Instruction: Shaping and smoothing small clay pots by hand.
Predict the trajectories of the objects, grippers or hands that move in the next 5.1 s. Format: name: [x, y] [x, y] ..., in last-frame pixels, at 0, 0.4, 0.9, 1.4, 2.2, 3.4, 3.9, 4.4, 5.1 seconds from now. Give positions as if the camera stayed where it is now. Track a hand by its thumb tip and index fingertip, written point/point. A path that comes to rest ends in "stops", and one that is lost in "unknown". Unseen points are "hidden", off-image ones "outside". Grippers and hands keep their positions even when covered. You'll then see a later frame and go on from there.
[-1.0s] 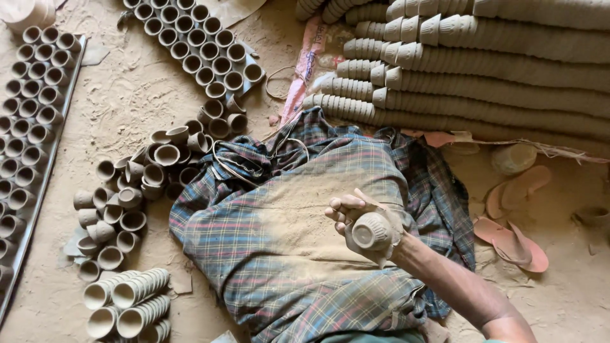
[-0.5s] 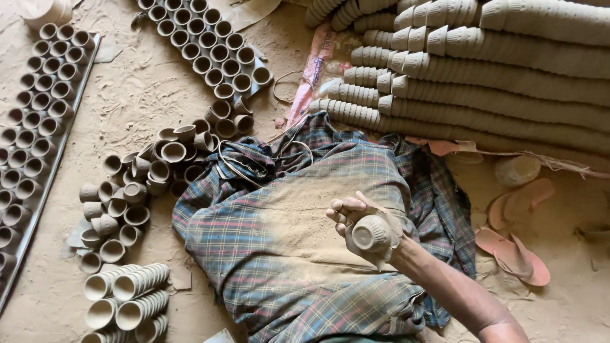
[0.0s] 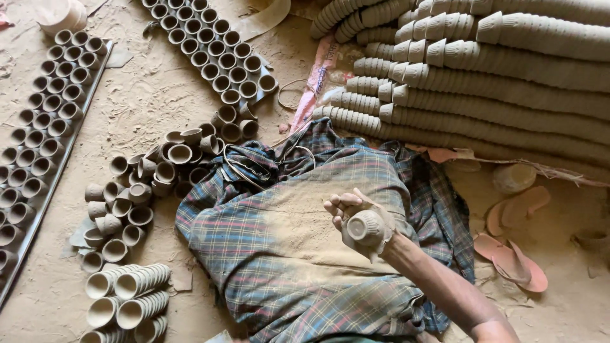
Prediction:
small ribbed clay cup: [365, 228] [355, 227] [358, 228] [344, 219] [344, 221] [341, 217] [340, 222] [346, 222] [341, 217]
dusty grey smoothing cloth: [377, 248] [368, 242] [372, 244] [365, 239] [356, 232] [354, 224] [358, 228] [361, 232] [362, 232]
left hand: [252, 337]/[251, 335] [346, 227]/[333, 205] [368, 236]/[347, 216] [342, 210]/[346, 209] [349, 229]/[336, 213] [341, 215]/[338, 201] [334, 204]/[342, 206] [354, 231]/[340, 213] [338, 203]/[348, 202]
right hand: [355, 185]/[360, 204] [347, 190]/[339, 202] [345, 198]/[321, 204] [352, 196]/[337, 203] [335, 191]/[322, 200] [342, 185]/[324, 193] [340, 205]/[335, 213] [335, 189]/[324, 197] [338, 212]/[330, 212]

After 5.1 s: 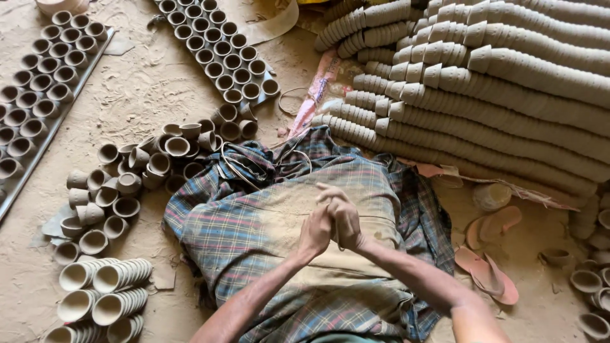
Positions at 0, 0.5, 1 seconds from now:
left hand: [330, 210]/[338, 210] [345, 238]/[334, 221] [328, 206]/[334, 206]
right hand: [334, 217]/[324, 218] [327, 198]/[315, 203] [329, 199]/[325, 204]

